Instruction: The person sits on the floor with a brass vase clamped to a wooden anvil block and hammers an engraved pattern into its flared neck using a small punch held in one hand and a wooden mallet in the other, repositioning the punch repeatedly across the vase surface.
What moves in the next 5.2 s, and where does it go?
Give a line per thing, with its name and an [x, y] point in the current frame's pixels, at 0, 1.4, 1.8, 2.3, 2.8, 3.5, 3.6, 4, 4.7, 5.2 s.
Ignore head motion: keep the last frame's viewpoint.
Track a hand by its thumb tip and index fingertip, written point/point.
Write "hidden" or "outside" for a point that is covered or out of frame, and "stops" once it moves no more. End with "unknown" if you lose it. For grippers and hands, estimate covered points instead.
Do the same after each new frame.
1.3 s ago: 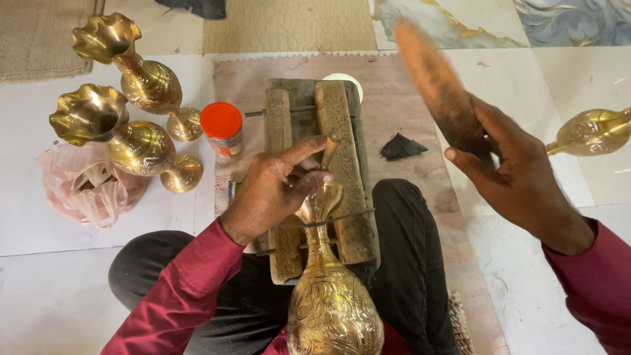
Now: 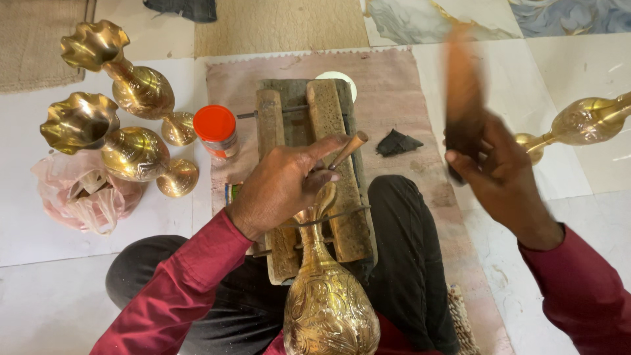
wooden mallet: [463, 104] [426, 165] [426, 195] [431, 198] [430, 200] [448, 181] [440, 180] [426, 186] [449, 177] [511, 129]
small engraving punch: [343, 155] [353, 174] [363, 185] [367, 184] [367, 183] [353, 183] [353, 183] [355, 182] [353, 180] [336, 181]
left hand: [335, 177]/[348, 137] [343, 193]/[364, 158] [339, 192]/[374, 173] [347, 189]/[379, 173] [350, 196]/[381, 175] [326, 195]/[357, 172] [330, 198]/[356, 175] [333, 196]/[365, 172] [339, 196]/[363, 171] [322, 196]/[341, 168]
right hand: [449, 154]/[455, 110] [437, 203]/[445, 161] [425, 227]/[438, 197] [440, 227]/[449, 191] [439, 226]/[452, 190] [449, 203]/[454, 182] [444, 206]/[462, 172] [440, 208]/[442, 174] [435, 215]/[457, 177] [452, 185]/[482, 141]

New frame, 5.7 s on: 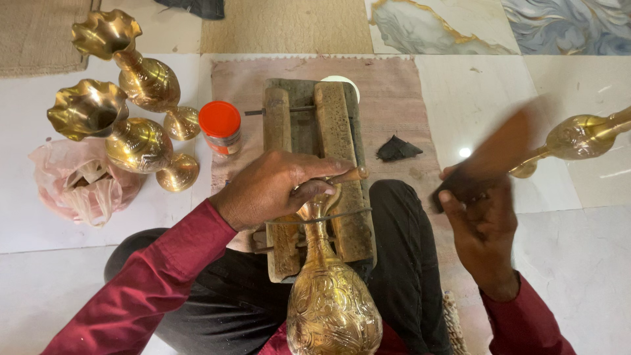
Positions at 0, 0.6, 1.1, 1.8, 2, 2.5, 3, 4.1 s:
wooden mallet: [493, 156] [427, 159] [408, 90] [387, 119] [381, 130] [360, 114] [354, 116] [383, 143]
small engraving punch: [341, 178] [316, 161] [306, 162] [310, 161] [309, 167] [284, 170] [285, 172] [315, 183]
left hand: [327, 193]/[351, 166] [308, 176]/[322, 138] [305, 182]/[304, 145] [303, 180]/[304, 144] [303, 182]/[309, 146] [295, 186]/[283, 151] [295, 183]/[290, 160] [306, 198]/[318, 173]
right hand: [445, 195]/[470, 159] [439, 195]/[450, 150] [428, 146]/[431, 83] [439, 137]/[407, 106] [438, 137]/[395, 109] [416, 136]/[382, 94] [407, 122]/[348, 104] [433, 174]/[415, 123]

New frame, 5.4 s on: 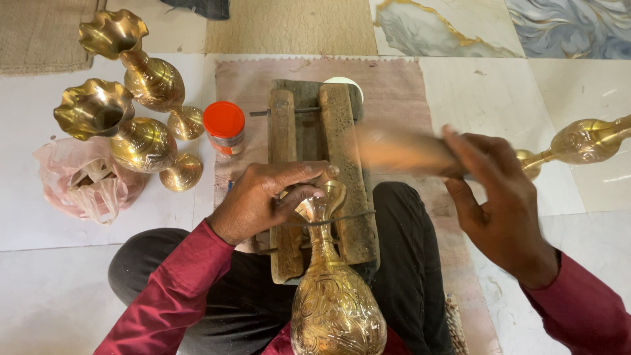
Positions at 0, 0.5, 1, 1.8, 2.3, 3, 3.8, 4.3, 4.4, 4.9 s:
wooden mallet: [414, 154] [435, 166] [421, 203] [433, 198] [448, 199] [462, 206] [428, 195] [490, 152] [437, 177] [436, 177]
small engraving punch: [322, 179] [325, 168] [370, 185] [371, 180] [374, 182] [376, 185] [358, 178] stops
left hand: [314, 197]/[326, 168] [323, 189]/[334, 153] [344, 194]/[369, 175] [344, 186]/[378, 167] [353, 188]/[390, 175] [351, 191]/[385, 176] [343, 197]/[365, 165] [338, 194]/[362, 161] [343, 193]/[363, 161] [344, 197]/[363, 163]
right hand: [445, 173]/[446, 128] [438, 216]/[447, 172] [421, 244]/[440, 208] [446, 231]/[460, 198] [447, 235]/[466, 202] [452, 236]/[472, 205] [444, 228]/[455, 190] [461, 202]/[483, 162] [463, 210]/[467, 176] [459, 211]/[472, 176]

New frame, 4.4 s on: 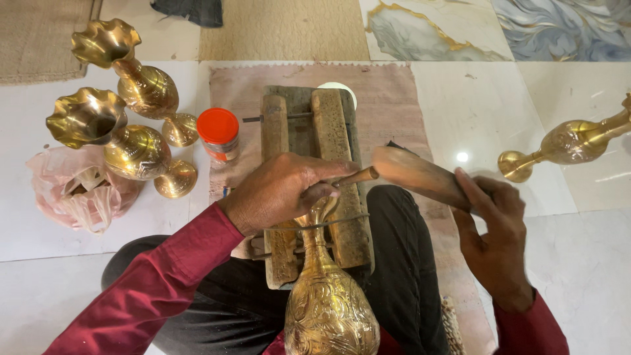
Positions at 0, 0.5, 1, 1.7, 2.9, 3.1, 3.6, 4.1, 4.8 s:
wooden mallet: [429, 179] [429, 179] [446, 180] [426, 185] [410, 160] [408, 162] [413, 160] [425, 163] [393, 156]
small engraving punch: [351, 178] [353, 178] [355, 180] [354, 179] [324, 178] [324, 178] [327, 178] [334, 178] [305, 187]
left hand: [336, 197]/[356, 165] [338, 200]/[356, 167] [339, 198]/[362, 169] [340, 193]/[363, 169] [319, 194]/[325, 166] [320, 193]/[327, 164] [320, 192]/[332, 163] [321, 195]/[337, 166] [301, 201]/[306, 173]
right hand: [456, 211]/[458, 178] [452, 212]/[464, 177] [451, 212]/[472, 178] [445, 217]/[453, 178] [460, 174]/[442, 147] [460, 178]/[444, 148] [456, 172]/[449, 147] [455, 182]/[461, 145] [447, 172]/[423, 135]

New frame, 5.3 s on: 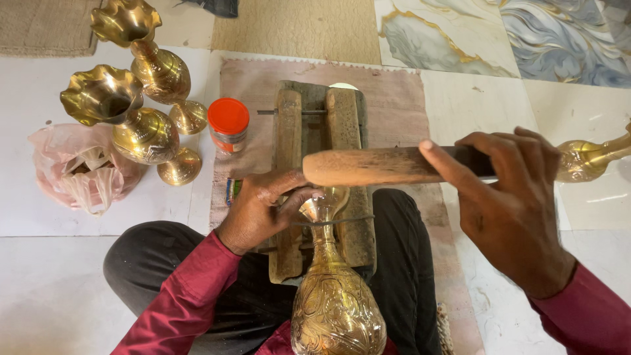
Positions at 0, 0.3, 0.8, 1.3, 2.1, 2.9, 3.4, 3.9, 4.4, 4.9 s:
wooden mallet: [404, 166] [404, 161] [419, 150] [406, 170] [433, 197] [430, 238] [434, 230] [434, 233] [456, 234] [464, 232]
small engraving punch: [312, 187] [319, 181] [319, 183] [311, 187] [362, 188] [388, 209] [385, 199] stops
left hand: [315, 198]/[323, 179] [311, 197]/[319, 170] [311, 198]/[322, 172] [315, 197]/[322, 180] [351, 204]/[375, 177] [367, 213]/[403, 199] [360, 206]/[395, 189] [356, 204]/[399, 193] [358, 203]/[398, 188] [358, 208]/[392, 190]
right hand: [461, 170]/[429, 149] [450, 182]/[444, 139] [441, 180]/[451, 130] [458, 175]/[436, 154] [434, 238]/[447, 204] [424, 266]/[445, 240] [435, 263]/[453, 234] [438, 263]/[454, 235] [444, 258]/[461, 233] [446, 254]/[463, 231]

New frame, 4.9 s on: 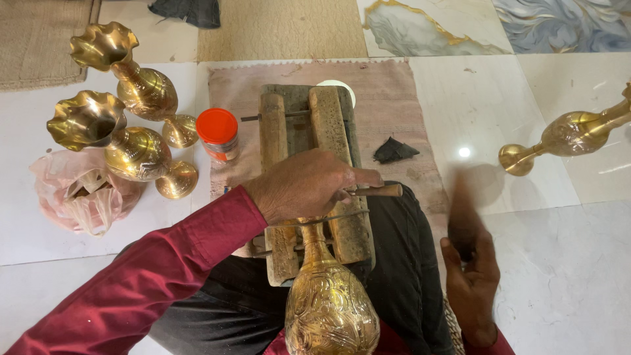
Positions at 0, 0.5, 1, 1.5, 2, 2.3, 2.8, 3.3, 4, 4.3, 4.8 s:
wooden mallet: [463, 217] [474, 206] [487, 202] [492, 190] [494, 182] [447, 193] [448, 187] [471, 162] [465, 162] [438, 164] [427, 161]
small engraving punch: [375, 191] [370, 190] [367, 191] [364, 188] [359, 186] [354, 185] [347, 187] [341, 185] [338, 181] [335, 178] [331, 179]
left hand: [351, 204]/[383, 183] [340, 198]/[382, 180] [335, 204]/[379, 180] [333, 203]/[376, 178] [342, 201]/[369, 177] [327, 198]/[362, 169] [334, 201]/[358, 174] [329, 200]/[350, 171] [321, 199]/[345, 168] [315, 196]/[340, 167] [308, 198]/[336, 170]
right hand: [447, 241]/[462, 216] [451, 235]/[470, 209] [455, 234]/[475, 209] [459, 228]/[485, 195] [458, 226]/[485, 190] [455, 224]/[459, 202] [462, 216]/[483, 183] [450, 206]/[471, 170] [450, 202]/[471, 161] [448, 202]/[460, 158] [454, 195]/[460, 151]

